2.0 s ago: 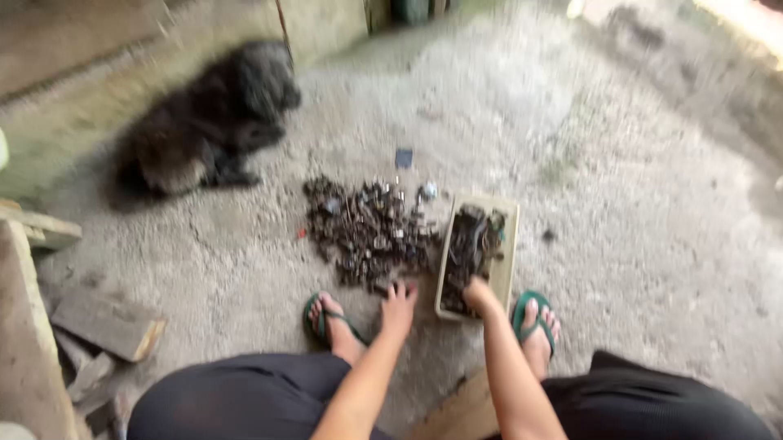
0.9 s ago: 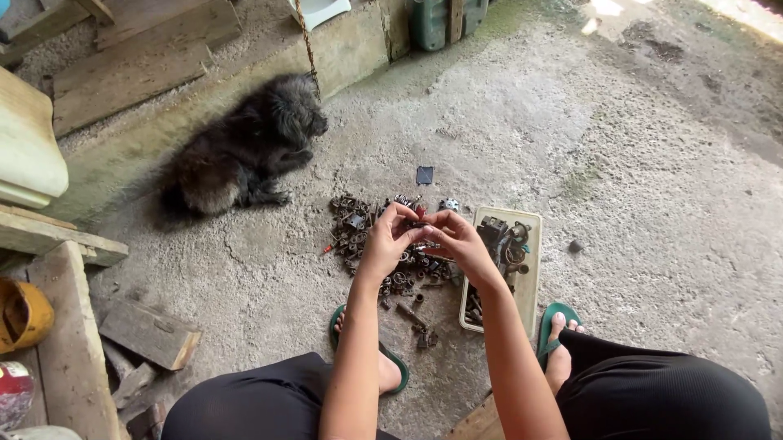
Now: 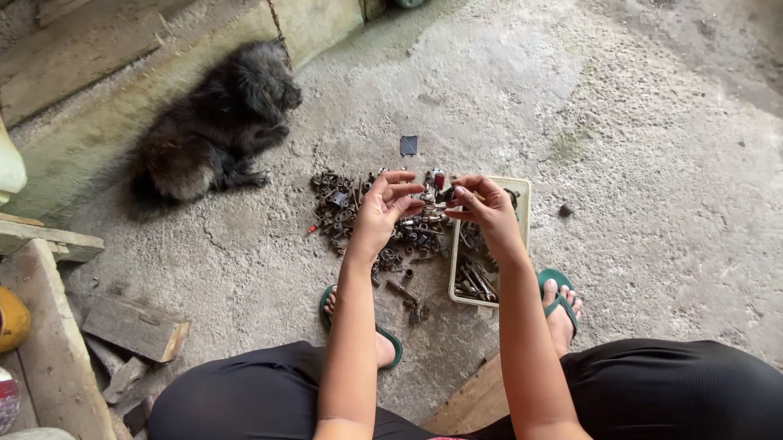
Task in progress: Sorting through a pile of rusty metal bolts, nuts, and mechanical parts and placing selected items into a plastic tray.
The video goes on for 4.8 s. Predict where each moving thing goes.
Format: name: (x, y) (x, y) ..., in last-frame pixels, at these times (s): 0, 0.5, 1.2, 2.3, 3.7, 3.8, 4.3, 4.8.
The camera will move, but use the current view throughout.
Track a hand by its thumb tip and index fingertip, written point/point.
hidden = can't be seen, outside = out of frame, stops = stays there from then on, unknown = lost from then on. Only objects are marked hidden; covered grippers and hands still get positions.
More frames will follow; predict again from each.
black part with red tip: (442, 189) (470, 215) hidden hidden hidden hidden hidden hidden
grey metal sleeve: hidden hidden hidden (412, 230) (430, 237) (425, 242) (431, 226) hidden
left hand: (411, 195)/(414, 177) (393, 204)/(400, 193) (419, 226)/(421, 212) (377, 219)/(371, 212) (355, 228)/(351, 225) (352, 247)/(349, 245) (368, 256)/(359, 250) (365, 240)/(357, 238)
right hand: (460, 190)/(456, 186) (477, 214)/(476, 214) (482, 230)/(482, 221) (426, 241)/(424, 242) (429, 221)/(420, 226) (424, 228)/(415, 236) (439, 224)/(425, 215) (464, 227)/(461, 224)

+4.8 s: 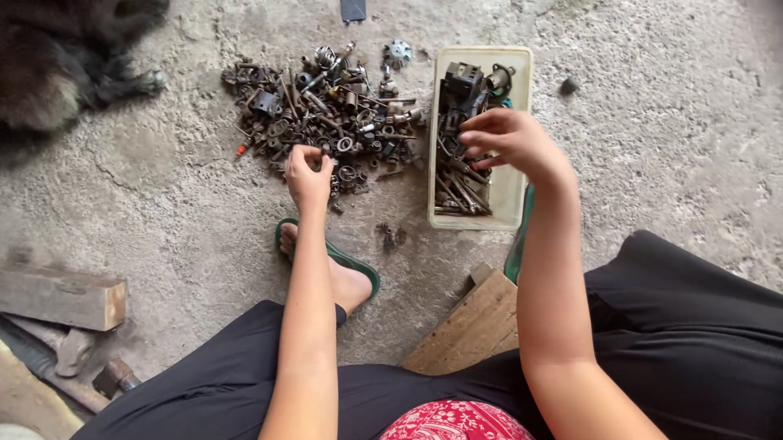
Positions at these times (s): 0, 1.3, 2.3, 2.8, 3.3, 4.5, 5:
bunch of thick bolts: hidden hidden (441, 152) (449, 128) (449, 142) (418, 147) (397, 144)
left hand: (328, 156)/(316, 155) (356, 159)/(356, 155) (387, 138)/(386, 136) (397, 126)/(395, 129) (398, 142)/(395, 144) (336, 116)/(331, 117) (358, 121)/(352, 106)
right hand: (463, 138)/(457, 130) (463, 166)/(465, 167) (444, 123)/(418, 118) (464, 107)/(443, 87) (455, 111)/(440, 102) (413, 125)/(407, 122) (407, 117)/(390, 109)

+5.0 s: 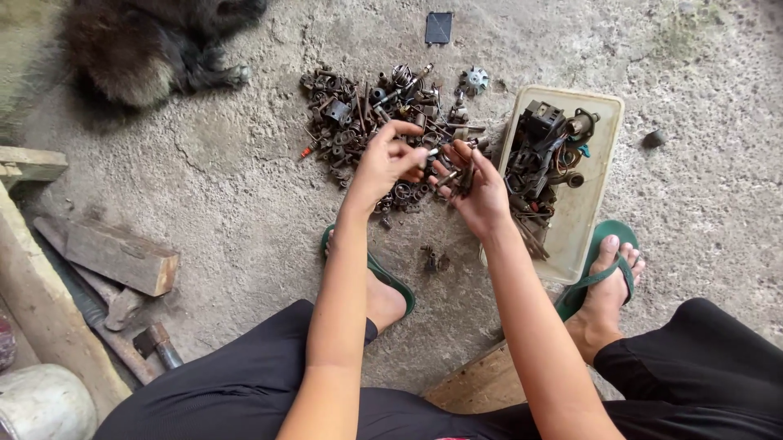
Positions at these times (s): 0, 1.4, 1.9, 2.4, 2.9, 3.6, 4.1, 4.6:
bunch of thick bolts: (458, 177) (446, 205) (452, 200) hidden hidden hidden hidden hidden
flanged metal fitting: hidden (410, 124) (437, 131) (570, 154) (579, 152) hidden hidden hidden
left hand: (424, 151)/(420, 135) (421, 129)/(409, 128) (440, 145)/(434, 128) (568, 166)/(569, 145) (574, 152)/(587, 137) (557, 181)/(567, 165) (412, 142)/(417, 137) (381, 190)/(378, 188)
right hand: (473, 152)/(456, 141) (455, 177)/(438, 180) (462, 171)/(446, 174) (442, 186)/(426, 191) (430, 196)/(419, 211) (443, 200)/(428, 204) (528, 192)/(513, 203) (518, 209)/(515, 206)

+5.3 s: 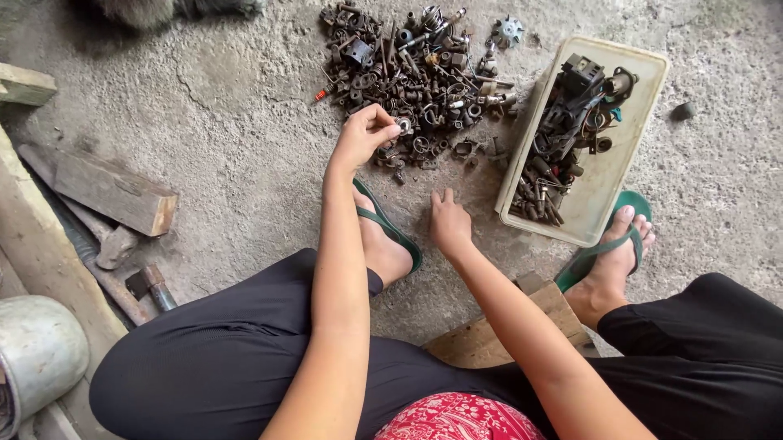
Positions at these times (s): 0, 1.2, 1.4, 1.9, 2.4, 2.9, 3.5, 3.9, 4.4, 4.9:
shiny round metal socket: (403, 125) (518, 87) (529, 89) (546, 97) (542, 102) (582, 135) hidden hidden hidden hidden
small dark block with wire: hidden (549, 132) (554, 135) hidden hidden hidden (639, 127) (612, 138) hidden hidden
left hand: (398, 128)/(390, 127) (518, 104)/(538, 61) (538, 113)/(558, 60) (540, 104)/(541, 83) (530, 105)/(529, 94) (498, 90)/(503, 100) (501, 92)/(510, 104) (585, 142)/(587, 118) (605, 156)/(607, 123) (585, 137)/(583, 117)
right hand: (442, 222)/(439, 193) (548, 88)/(518, 99) (550, 92)/(534, 94) (566, 95)/(550, 88) (572, 94)/(556, 93) (587, 133)/(595, 135) (648, 108)/(608, 76) (619, 123)/(568, 84) (623, 135)/(620, 52) (604, 120)/(606, 61)

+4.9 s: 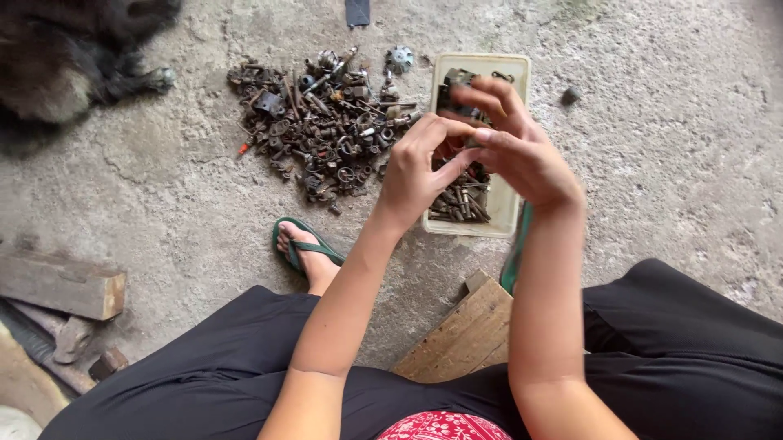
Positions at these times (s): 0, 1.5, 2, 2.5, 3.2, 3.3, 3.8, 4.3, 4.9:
handful of small rusty bolts: hidden (394, 159) (385, 155) (398, 201) (400, 206) (400, 209) (400, 189) (392, 185) (389, 188)
left hand: (476, 150)/(471, 133) (353, 125)/(356, 115) (363, 126)/(370, 124) (409, 152)/(410, 140) (415, 161)/(421, 150) (415, 158)/(418, 150) (353, 143)/(352, 137) (371, 139)/(370, 136) (370, 157)/(367, 136)
right hand: (485, 134)/(476, 82) (404, 141)/(382, 136) (399, 141)/(382, 135) (407, 187)/(395, 192) (408, 192)/(397, 193) (409, 193)/(399, 188) (406, 168)/(397, 172) (405, 168)/(391, 161) (405, 172)/(383, 154)

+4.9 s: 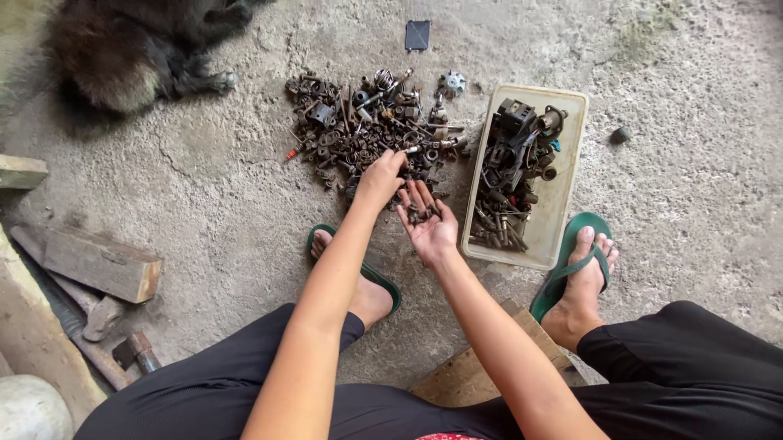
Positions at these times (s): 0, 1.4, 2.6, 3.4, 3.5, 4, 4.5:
handful of small rusty bolts: (421, 214) (415, 218) (458, 178) (524, 203) (514, 214) hidden hidden
left hand: (403, 180)/(402, 160) (377, 134)/(368, 121) (444, 181)/(450, 166) (488, 188)/(498, 167) (491, 194)/(501, 180) (485, 181)/(497, 182) (491, 191)/(492, 170)
right hand: (438, 200)/(418, 180) (423, 199)/(406, 187) (471, 155)/(452, 127) (523, 184)/(506, 193) (508, 195)/(497, 208) (522, 183)/(507, 184) (508, 194)/(503, 188)

